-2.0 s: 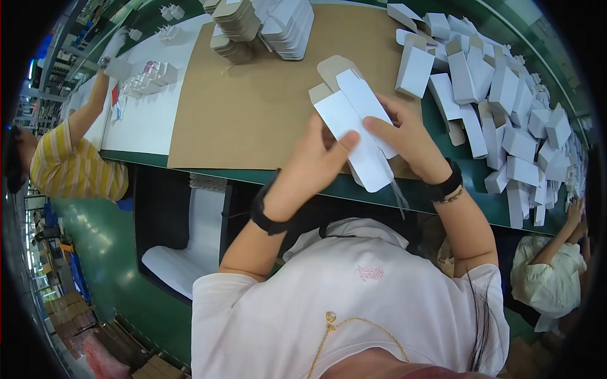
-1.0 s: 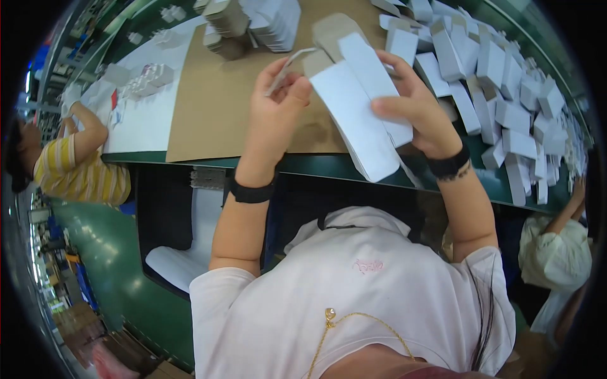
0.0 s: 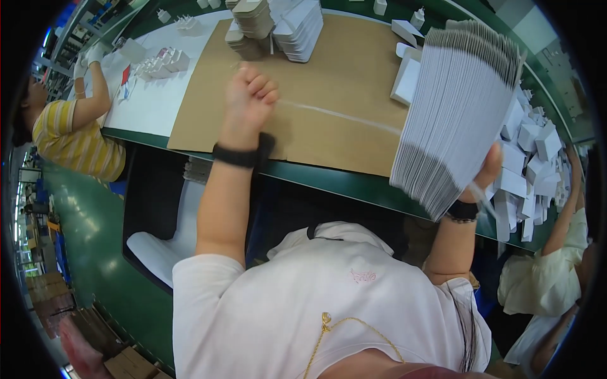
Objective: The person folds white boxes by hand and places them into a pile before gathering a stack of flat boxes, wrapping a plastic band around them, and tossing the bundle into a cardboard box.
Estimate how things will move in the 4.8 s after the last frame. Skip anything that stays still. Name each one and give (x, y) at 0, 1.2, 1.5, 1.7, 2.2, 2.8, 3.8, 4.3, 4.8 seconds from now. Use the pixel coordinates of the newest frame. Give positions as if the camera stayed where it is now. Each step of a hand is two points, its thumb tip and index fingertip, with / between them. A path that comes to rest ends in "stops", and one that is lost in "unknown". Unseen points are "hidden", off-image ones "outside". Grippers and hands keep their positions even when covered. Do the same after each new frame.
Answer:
stack of flat white boxes: (455, 118) (360, 123) stops
clear plastic band: (337, 116) (409, 219) (465, 265) (489, 305) outside hidden hidden hidden hidden
left hand: (245, 60)/(246, 81) (412, 146)/(389, 181) (447, 233)/(442, 235) (439, 236)/(452, 224) (440, 226)/(450, 215) (441, 226)/(449, 217) unknown
right hand: (492, 147)/(462, 107) (394, 235)/(390, 216) (488, 287)/(476, 276) (497, 346)/(498, 330) outside (417, 348)/(414, 356) unknown

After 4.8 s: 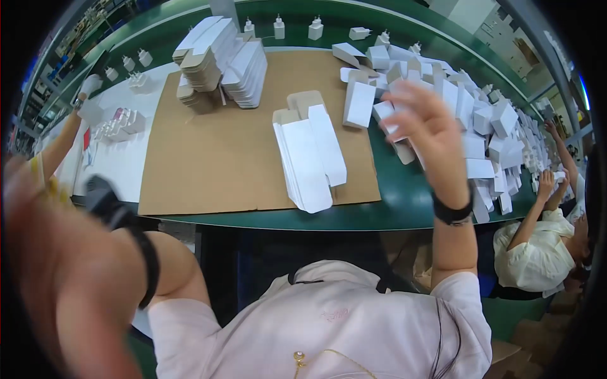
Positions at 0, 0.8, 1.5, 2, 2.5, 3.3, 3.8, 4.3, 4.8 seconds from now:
white folding box: hidden (337, 160) (338, 96) (333, 106) (330, 118) (317, 132) (315, 133) (312, 134) (402, 69)
left hand: (63, 213)/(54, 154) (302, 134)/(275, 144) (334, 115)/(322, 100) (333, 121)/(305, 68) (341, 121)/(317, 73) (328, 142)/(308, 86) (327, 139)/(303, 84) (326, 143)/(302, 85) (233, 125)/(252, 101)
right hand: (405, 119)/(401, 87) (350, 141)/(359, 130) (338, 94)/(348, 78) (328, 101)/(350, 47) (337, 97)/(333, 75) (342, 97)/(329, 89) (340, 93)/(328, 89) (334, 96)/(326, 89) (422, 80)/(434, 50)

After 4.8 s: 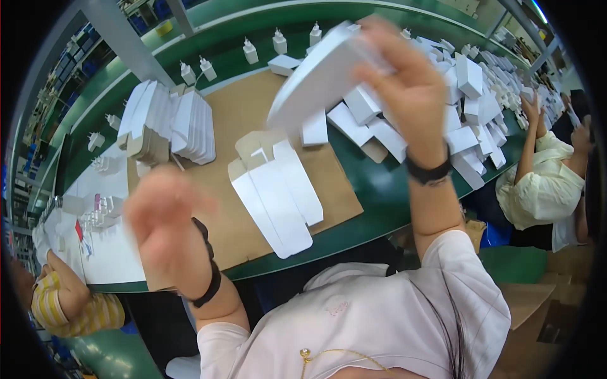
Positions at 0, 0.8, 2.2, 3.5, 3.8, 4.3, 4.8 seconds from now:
white folding box: (321, 78) (397, 80) stops
white folding box: hidden hidden (281, 135) (256, 165) (253, 171) (381, 84) (382, 86)
right hand: (351, 78)/(354, 34) (403, 117)/(393, 96) (291, 123)/(287, 89) (267, 127)/(247, 112) (269, 146)/(251, 126) (355, 65)/(347, 39) (272, 153)/(249, 115)

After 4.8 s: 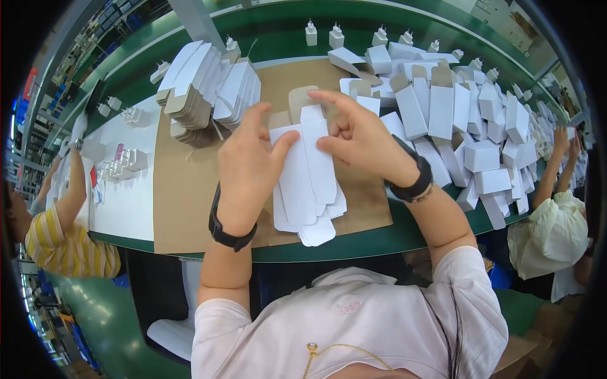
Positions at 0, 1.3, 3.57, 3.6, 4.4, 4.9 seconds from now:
white folding box: (305, 161) (317, 165) hidden hidden hidden hidden
white folding box: hidden hidden (318, 153) (319, 153) (318, 168) (487, 61)
left hand: (291, 137)/(266, 109) (320, 154)/(294, 109) (335, 161)/(309, 112) (333, 158)/(307, 108) (332, 162)/(298, 100) (293, 165)/(266, 127)
right hand: (326, 145)/(312, 102) (329, 127)/(320, 123) (333, 144)/(340, 120) (333, 140)/(338, 115) (349, 124)/(331, 111) (476, 66)/(485, 42)

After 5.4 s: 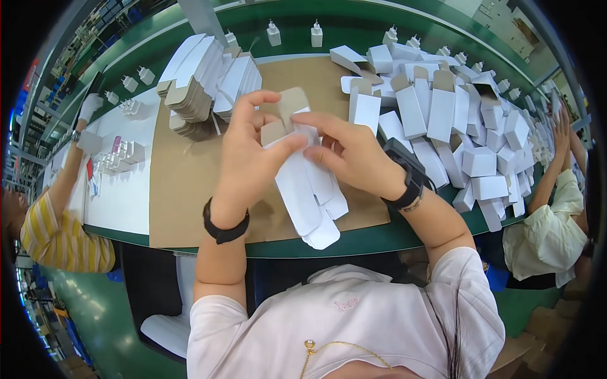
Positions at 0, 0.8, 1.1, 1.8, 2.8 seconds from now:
white folding box: (296, 175) (325, 151) (324, 163) (317, 166) hidden
left hand: (302, 143)/(274, 100) (347, 161)/(293, 80) (330, 145)/(310, 101) (335, 156)/(300, 96) (284, 149)/(263, 109)
right hand: (313, 153)/(300, 116) (353, 127)/(354, 104) (348, 123)/(327, 114) (349, 125)/(325, 113) (335, 134)/(326, 102)

